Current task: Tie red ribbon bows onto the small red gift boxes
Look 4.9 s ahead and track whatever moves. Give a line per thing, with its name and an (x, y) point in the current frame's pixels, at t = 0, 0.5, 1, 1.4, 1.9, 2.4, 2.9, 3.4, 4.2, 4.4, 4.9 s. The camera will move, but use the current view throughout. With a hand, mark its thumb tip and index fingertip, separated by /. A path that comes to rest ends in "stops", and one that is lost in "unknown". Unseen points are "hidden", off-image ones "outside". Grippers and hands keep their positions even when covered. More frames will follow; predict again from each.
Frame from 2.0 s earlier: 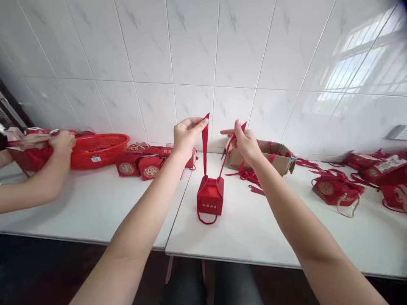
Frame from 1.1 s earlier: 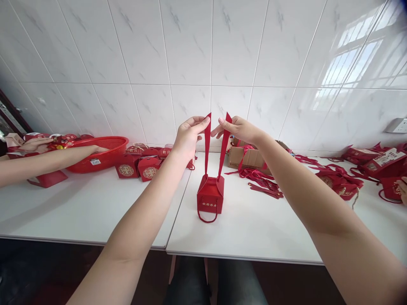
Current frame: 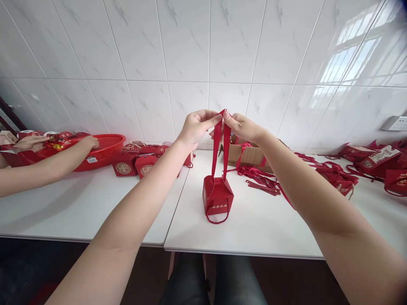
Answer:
red satin ribbon: (217, 141) (223, 142) (222, 140) (214, 140) (224, 140) (224, 146) (227, 159) (225, 152) (224, 148) (224, 148) (224, 154)
left hand: (225, 115)/(221, 119) (228, 119)/(221, 118) (223, 117)/(218, 116) (218, 112)/(214, 113) (222, 114)/(217, 116) (226, 120)/(220, 118) (225, 135)/(225, 134) (213, 121)/(216, 130) (223, 130)/(224, 130) (224, 130)/(224, 130) (228, 131)/(226, 132)

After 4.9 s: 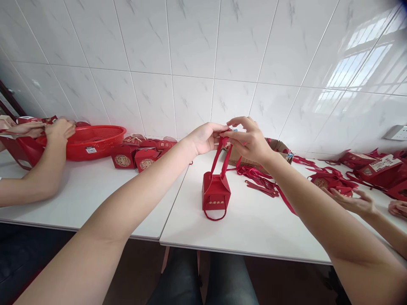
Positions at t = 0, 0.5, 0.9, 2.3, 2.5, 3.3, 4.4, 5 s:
red satin ribbon: (225, 152) (223, 148) (225, 151) (217, 180) (216, 180) (217, 181) (217, 183) (222, 175)
left hand: (231, 129)/(229, 130) (227, 125)/(226, 129) (221, 130)/(220, 133) (187, 156)/(184, 160) (183, 160)/(182, 164) (189, 166)/(188, 160) (212, 178)/(211, 180) (221, 175)/(215, 177)
right hand: (233, 138)/(220, 140) (233, 150)/(222, 153) (242, 167)/(232, 167) (261, 190)/(261, 199) (259, 197)/(259, 205) (258, 187)/(258, 187) (228, 181)/(231, 182) (228, 175)/(221, 174)

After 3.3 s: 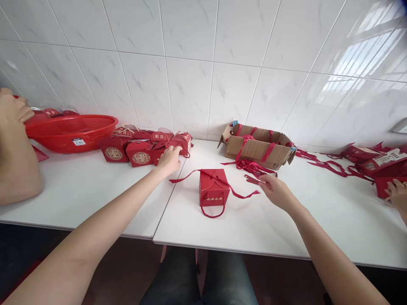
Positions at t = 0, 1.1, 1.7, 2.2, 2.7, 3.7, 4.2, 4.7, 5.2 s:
red satin ribbon: (214, 177) (215, 180) (220, 171) (219, 170) (218, 171) (217, 176) (217, 176) (220, 174) (220, 175)
left hand: (185, 161)/(183, 155) (210, 175)/(208, 177) (219, 172)/(212, 173) (212, 166)/(205, 170) (213, 166)/(207, 171) (218, 167)/(211, 172) (207, 176)/(205, 178) (223, 164)/(227, 170) (217, 170)/(213, 169)
right hand: (258, 183)/(258, 184) (226, 178)/(230, 179) (227, 172)/(219, 171) (224, 174)/(225, 180) (215, 175)/(214, 178) (218, 174)/(219, 178) (220, 175)/(221, 179) (216, 179)/(217, 189) (216, 175)/(216, 186)

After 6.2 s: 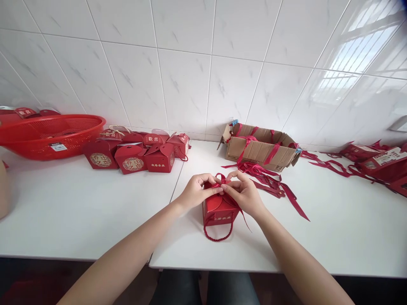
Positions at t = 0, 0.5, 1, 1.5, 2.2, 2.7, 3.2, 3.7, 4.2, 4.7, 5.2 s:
red satin ribbon: (220, 181) (217, 183) (217, 184) (219, 185) (219, 184) (219, 185) (224, 193) (221, 196) stops
left hand: (223, 189)/(215, 191) (218, 190)/(215, 192) (215, 188)/(215, 190) (217, 186)/(219, 189) (216, 184)/(217, 186) (222, 193)/(219, 191) (218, 188)/(220, 191) (218, 191)/(219, 195) (219, 192)/(222, 193) (219, 193)/(223, 193) (218, 189)/(218, 181)
right hand: (223, 185)/(228, 184) (221, 188)/(219, 190) (222, 191)/(219, 187) (225, 188)/(220, 190) (222, 185)/(220, 194) (222, 185)/(219, 191) (227, 188)/(222, 194) (231, 189)/(226, 183) (227, 184)/(216, 179) (236, 193)/(220, 197) (239, 192)/(219, 204)

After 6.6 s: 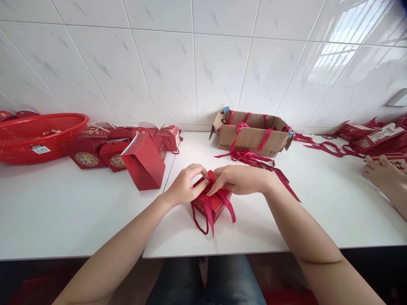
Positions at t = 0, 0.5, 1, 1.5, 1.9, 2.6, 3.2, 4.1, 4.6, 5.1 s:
left hand: (207, 181)/(209, 182) (204, 178)/(206, 180) (206, 179)/(214, 177) (205, 183)/(210, 184) (208, 190)/(205, 191) (213, 185)/(203, 192) (213, 185)/(205, 193) (212, 184)/(204, 192) (211, 180)/(205, 192) (209, 180)/(200, 189)
right hand: (229, 185)/(207, 200) (222, 185)/(207, 194) (225, 186)/(220, 184) (217, 187)/(221, 184) (218, 188)/(220, 186) (221, 182)/(220, 175) (221, 181)/(220, 177) (224, 182)/(225, 182) (227, 182)/(216, 181) (230, 185)/(213, 188)

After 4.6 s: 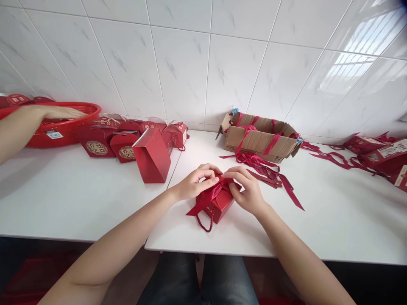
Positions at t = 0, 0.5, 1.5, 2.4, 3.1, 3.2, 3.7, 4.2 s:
left hand: (218, 179)/(211, 190) (216, 178)/(206, 186) (219, 184)/(208, 184) (218, 188)/(213, 186) (214, 188)/(207, 184) (213, 188)/(207, 183) (218, 178)/(202, 181) (221, 181)/(209, 182)
right hand: (234, 182)/(223, 180) (237, 185)/(219, 187) (237, 181)/(229, 178) (232, 187)/(215, 185) (236, 184)/(218, 179) (238, 180)/(226, 171) (237, 179)/(236, 175) (236, 178)/(234, 177)

